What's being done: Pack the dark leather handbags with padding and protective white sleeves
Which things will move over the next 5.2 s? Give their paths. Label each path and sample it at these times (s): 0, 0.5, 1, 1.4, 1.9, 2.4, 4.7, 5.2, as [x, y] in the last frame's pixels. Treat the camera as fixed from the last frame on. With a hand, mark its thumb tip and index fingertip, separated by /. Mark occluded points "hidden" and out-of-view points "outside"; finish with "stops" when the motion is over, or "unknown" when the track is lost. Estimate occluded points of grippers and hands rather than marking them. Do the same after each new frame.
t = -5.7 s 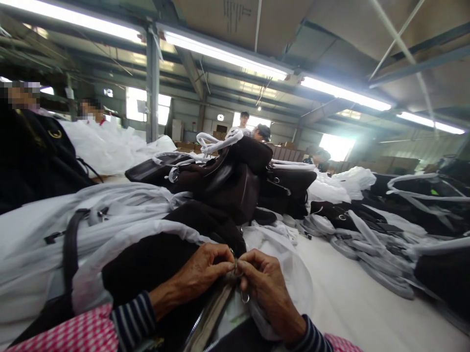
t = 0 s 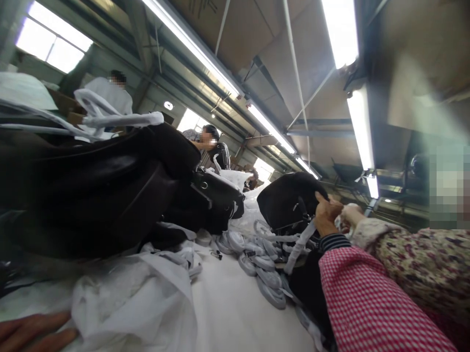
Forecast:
dark leather handbag with charm and white-wrapped handle: hidden [239, 250] [246, 249] [242, 250] [248, 215] [277, 223] [292, 222] [283, 221]

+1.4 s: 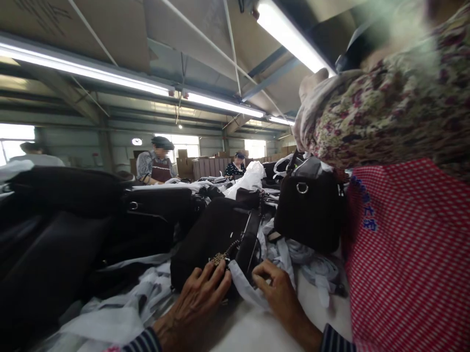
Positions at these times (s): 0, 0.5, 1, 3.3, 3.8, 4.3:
dark leather handbag with charm and white-wrapped handle: [217, 244] [201, 208] [222, 201] [229, 192] [236, 194] [240, 210]
left hand: [200, 293]/[228, 276] [191, 186]/[190, 187] [216, 173]/[217, 174] [226, 183]/[243, 179] [220, 210]/[236, 202] [215, 236]/[230, 229]
right hand: [257, 274]/[255, 282] [240, 282]/[233, 289] [251, 293]/[244, 295] unknown

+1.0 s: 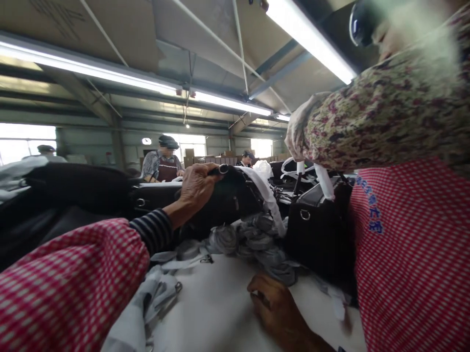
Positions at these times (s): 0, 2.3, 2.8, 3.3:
dark leather handbag with charm and white-wrapped handle: [228, 200] [234, 192] [242, 194] [245, 210]
left hand: [222, 172]/[223, 173] [232, 183]/[249, 179] [225, 209]/[241, 202] [220, 235]/[235, 229]

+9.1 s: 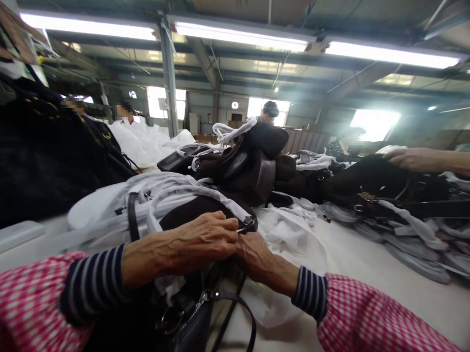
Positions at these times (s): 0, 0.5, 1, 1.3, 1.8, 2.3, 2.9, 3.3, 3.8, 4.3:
dark leather handbag with charm and white-wrapped handle: [187, 284] [177, 288] [176, 295] [174, 301] [191, 291] [214, 261] [215, 240] [217, 245] [187, 256] [174, 262]
white protective sleeve: [286, 259] [286, 259] [286, 259] [286, 259] [286, 259] [286, 259] [286, 259] [286, 259] [282, 261] [273, 240]
right hand: [232, 249]/[232, 255] [243, 246]/[238, 245] [224, 275]/[220, 276] [225, 266]/[228, 263] [246, 243]/[249, 240] [255, 264]/[251, 262] [254, 270]/[247, 262] [265, 281]/[255, 268] [264, 271]/[259, 253] [290, 234]/[284, 231]

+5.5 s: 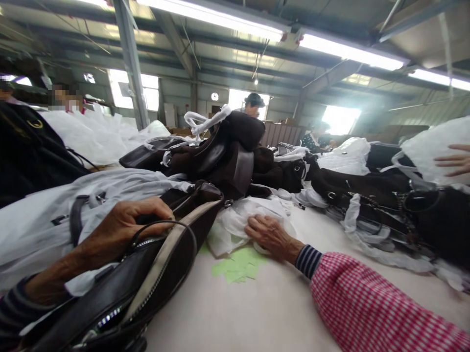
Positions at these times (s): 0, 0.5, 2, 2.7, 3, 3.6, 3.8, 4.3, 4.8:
dark leather handbag with charm and white-wrapped handle: [140, 274] [163, 282] [179, 260] [175, 261] [177, 262] [178, 271] [181, 270] [180, 271] [176, 274]
white protective sleeve: [242, 227] [270, 231] stops
small green paper tag: hidden [245, 256] [229, 250] [221, 247] hidden hidden hidden hidden hidden
left hand: [171, 223]/[168, 227] [192, 234]/[186, 243] [209, 267]/[221, 270] [207, 266]/[218, 269] [206, 265]/[219, 266] [207, 261]/[205, 266] [205, 255]/[205, 262] [214, 278]/[220, 258] [194, 276]/[201, 271]
right hand: [253, 230]/[250, 234] [257, 259]/[251, 263] [231, 252]/[236, 258] [222, 251]/[224, 259] [218, 247]/[219, 251] [229, 254]/[223, 253] [249, 278]/[245, 281] [230, 268]/[224, 266] [215, 283]/[209, 274]

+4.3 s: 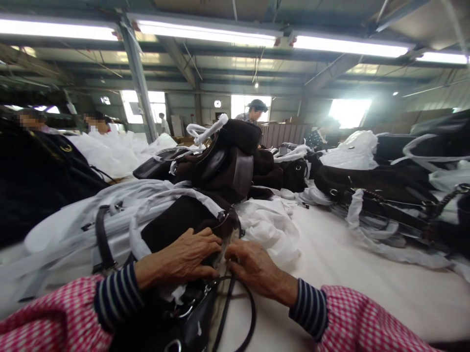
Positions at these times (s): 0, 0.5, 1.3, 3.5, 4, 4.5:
dark leather handbag with charm and white-wrapped handle: [187, 269] [184, 271] [187, 242] hidden [187, 243] [189, 243]
coiled strap in white wrapping: hidden hidden hidden [310, 219] [313, 263] hidden
left hand: [217, 274]/[223, 256] [200, 273]/[206, 268] [225, 235]/[237, 239] unknown
right hand: [233, 265]/[227, 264] [219, 280]/[214, 272] [212, 273]/[210, 269] [315, 231]/[319, 236] [260, 208]/[259, 212] [242, 207]/[240, 211]

